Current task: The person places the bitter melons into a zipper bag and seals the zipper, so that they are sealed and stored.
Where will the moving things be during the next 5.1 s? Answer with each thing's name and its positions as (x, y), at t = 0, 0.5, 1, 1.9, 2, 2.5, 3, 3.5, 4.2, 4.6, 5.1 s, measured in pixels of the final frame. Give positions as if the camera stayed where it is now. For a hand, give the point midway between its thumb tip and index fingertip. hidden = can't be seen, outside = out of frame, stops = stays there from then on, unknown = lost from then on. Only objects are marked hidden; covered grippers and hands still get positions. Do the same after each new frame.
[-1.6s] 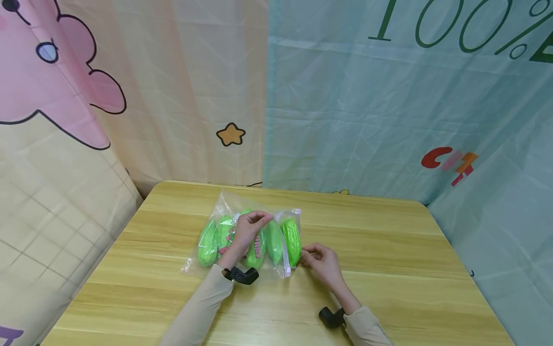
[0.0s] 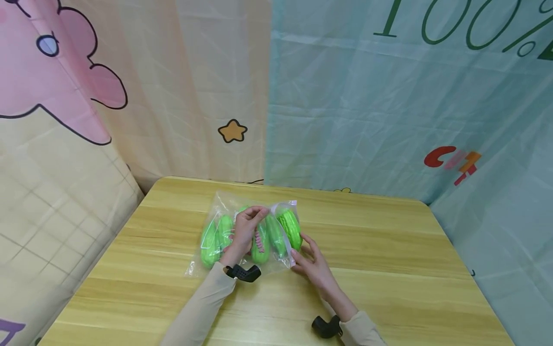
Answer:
clear zipper bag with pink print: (247, 236) (249, 236) (256, 235) (269, 226) (269, 227) (275, 228) (280, 233) (286, 236) (291, 240) (289, 245) (285, 248)
bright green bitter melon: (290, 230) (292, 231) (293, 219) (293, 200) (293, 200) (292, 195) (291, 193) (294, 191) (295, 193) (291, 198) (285, 203)
left hand: (264, 210) (268, 214) (263, 207) (253, 203) (253, 203) (251, 203) (253, 207) (257, 209) (263, 216) (259, 221) (254, 225)
right hand: (295, 244) (293, 244) (294, 238) (308, 229) (311, 229) (311, 233) (314, 232) (319, 234) (323, 239) (320, 248) (316, 256)

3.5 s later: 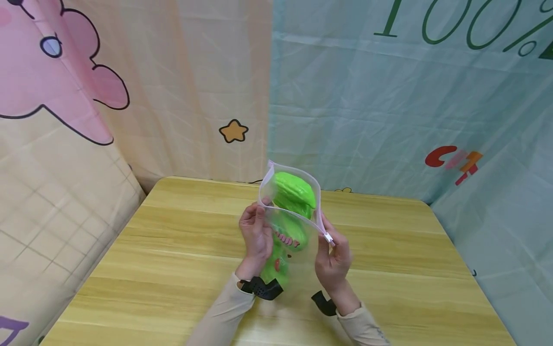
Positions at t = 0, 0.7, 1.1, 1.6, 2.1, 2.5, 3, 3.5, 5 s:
clear zipper bag with pink print: (287, 235) (292, 239) (290, 244) (286, 248) (284, 250) (285, 248) (290, 245) (295, 230) (295, 230)
bright green bitter melon: (295, 190) (295, 193) (291, 197) (285, 202) (283, 203) (285, 203) (285, 204) (283, 202) (289, 219)
left hand: (258, 208) (264, 216) (260, 220) (255, 224) (240, 190) (253, 183) (252, 186) (246, 186) (261, 205)
right hand: (320, 234) (324, 239) (320, 247) (316, 255) (315, 257) (317, 254) (329, 238) (344, 218) (344, 214)

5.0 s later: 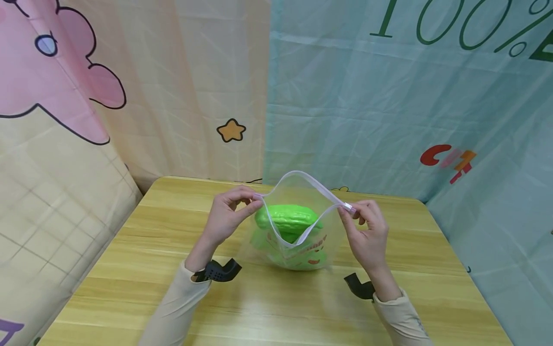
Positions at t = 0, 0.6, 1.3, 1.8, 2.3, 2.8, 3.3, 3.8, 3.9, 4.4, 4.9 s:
bright green bitter melon: (287, 217) (289, 212) (286, 203) (288, 199) (291, 202) (297, 212) (298, 213) (293, 217) (293, 217) hidden hidden
left hand: (259, 203) (250, 197) (242, 188) (248, 195) (251, 197) (243, 192) (240, 193) (240, 185) (243, 180) (339, 214) (352, 206)
right hand: (342, 211) (353, 211) (358, 208) (354, 210) (351, 210) (357, 208) (357, 208) (355, 207) (355, 207) (352, 206) (349, 206)

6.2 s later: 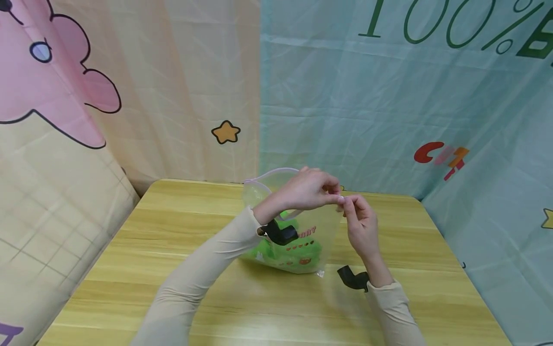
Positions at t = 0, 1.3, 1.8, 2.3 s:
left hand: (338, 203) (330, 201) (326, 200) (321, 199)

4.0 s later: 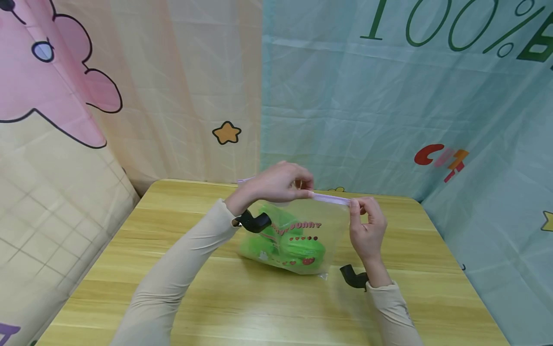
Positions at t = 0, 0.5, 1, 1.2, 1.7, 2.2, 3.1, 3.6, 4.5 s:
left hand: (309, 198) (306, 196) (302, 195) (299, 193) (293, 192) (285, 191) (277, 190) (271, 189) (258, 188)
right hand: (352, 205) (353, 204) (355, 204) (356, 204) (359, 204) (358, 204) (359, 205) (359, 205) (364, 205)

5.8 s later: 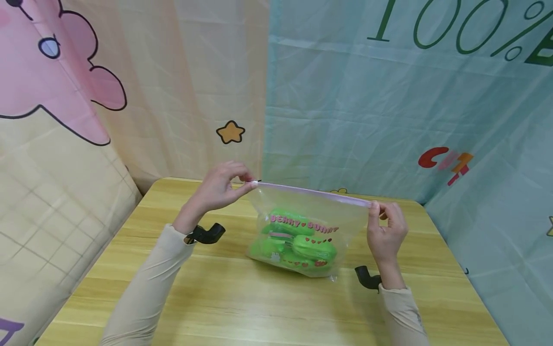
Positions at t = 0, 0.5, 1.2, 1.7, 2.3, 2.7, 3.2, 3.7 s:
clear zipper bag with pink print: (302, 231) (303, 230) (302, 227) (299, 228) (297, 232) (294, 238) stops
left hand: (252, 187) (255, 186) (253, 181) (254, 187) (256, 200) (255, 204) (255, 205) (257, 209)
right hand: (374, 207) (372, 204) (350, 212) (336, 218) (334, 221) (332, 220) (330, 223) (328, 225)

